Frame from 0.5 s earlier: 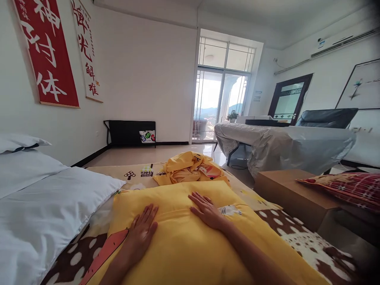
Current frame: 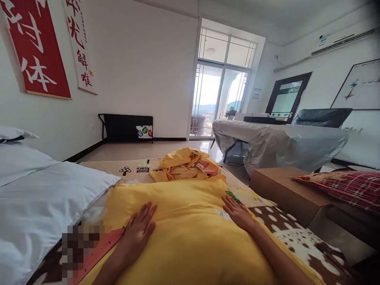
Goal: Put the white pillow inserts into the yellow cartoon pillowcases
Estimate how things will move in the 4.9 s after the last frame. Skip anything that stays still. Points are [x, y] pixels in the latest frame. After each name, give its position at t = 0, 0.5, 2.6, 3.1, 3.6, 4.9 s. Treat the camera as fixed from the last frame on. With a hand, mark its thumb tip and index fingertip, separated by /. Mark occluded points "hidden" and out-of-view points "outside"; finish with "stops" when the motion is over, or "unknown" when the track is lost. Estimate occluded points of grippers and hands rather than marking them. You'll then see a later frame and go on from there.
pillow in yellow cartoon pillowcase: [185, 234] [184, 233] [189, 254] [189, 253] [194, 268] [196, 255]
left hand: [154, 222]/[155, 206] [154, 221]/[155, 206] outside unknown
right hand: [224, 208]/[222, 198] [228, 207]/[226, 199] [281, 243]/[277, 243] [296, 253]/[294, 252] [317, 270]/[309, 264] [253, 226]/[247, 208]

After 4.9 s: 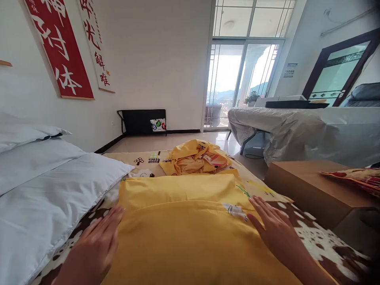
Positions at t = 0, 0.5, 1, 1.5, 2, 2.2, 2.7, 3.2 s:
pillow in yellow cartoon pillowcase: [187, 234] [187, 213] [181, 216] [182, 215] [188, 215] [188, 216] [187, 214] [185, 216]
left hand: [116, 234]/[129, 208] [179, 184]/[178, 184] [134, 192]/[133, 187] [132, 192]/[132, 187] [185, 181]/[181, 181] [182, 185]/[180, 187] [146, 189]/[147, 186] [135, 186]/[135, 187]
right hand: [250, 217]/[248, 200] [184, 184]/[183, 181] [214, 182]/[214, 179] [228, 181]/[228, 176] [184, 181]/[183, 184] [189, 183]/[187, 184] [218, 185]/[215, 183] [226, 179]/[228, 174]

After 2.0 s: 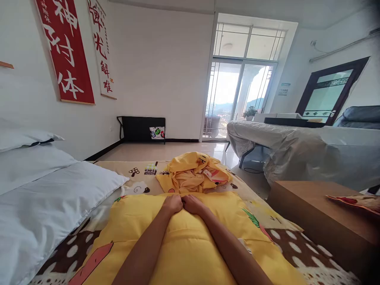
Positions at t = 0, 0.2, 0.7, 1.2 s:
left hand: [183, 200]/[179, 199] [180, 204]/[178, 206] [139, 206]/[141, 202] [127, 203]/[128, 203]
right hand: [182, 200]/[181, 202] [188, 202]/[186, 202] [219, 205]/[216, 202] [229, 198]/[230, 192]

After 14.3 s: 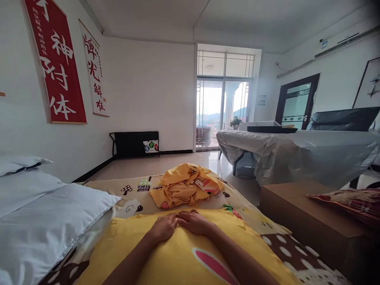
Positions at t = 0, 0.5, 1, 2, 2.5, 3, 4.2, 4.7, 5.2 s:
pillow in yellow cartoon pillowcase: [185, 253] [181, 246] [181, 247] [185, 260] [184, 260] [185, 258] [182, 242] stops
left hand: [176, 217]/[177, 215] [130, 226]/[132, 223] unknown
right hand: [181, 216]/[178, 215] [217, 215]/[213, 213] [220, 207]/[219, 202] [188, 223]/[185, 217] [188, 224]/[185, 217] [195, 222]/[193, 214] [190, 214]/[188, 219] unknown

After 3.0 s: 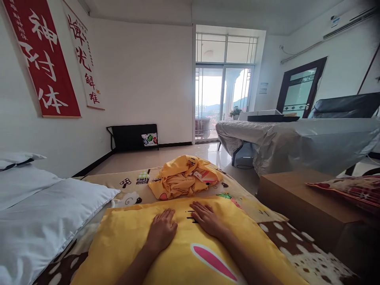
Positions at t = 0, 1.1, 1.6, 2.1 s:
pillow in yellow cartoon pillowcase: [183, 248] [180, 232] stops
left hand: [174, 221]/[175, 211] [169, 208]/[171, 206] [136, 216]/[140, 216] [150, 211]/[152, 203]
right hand: [193, 213]/[191, 206] [188, 206]/[187, 211] unknown

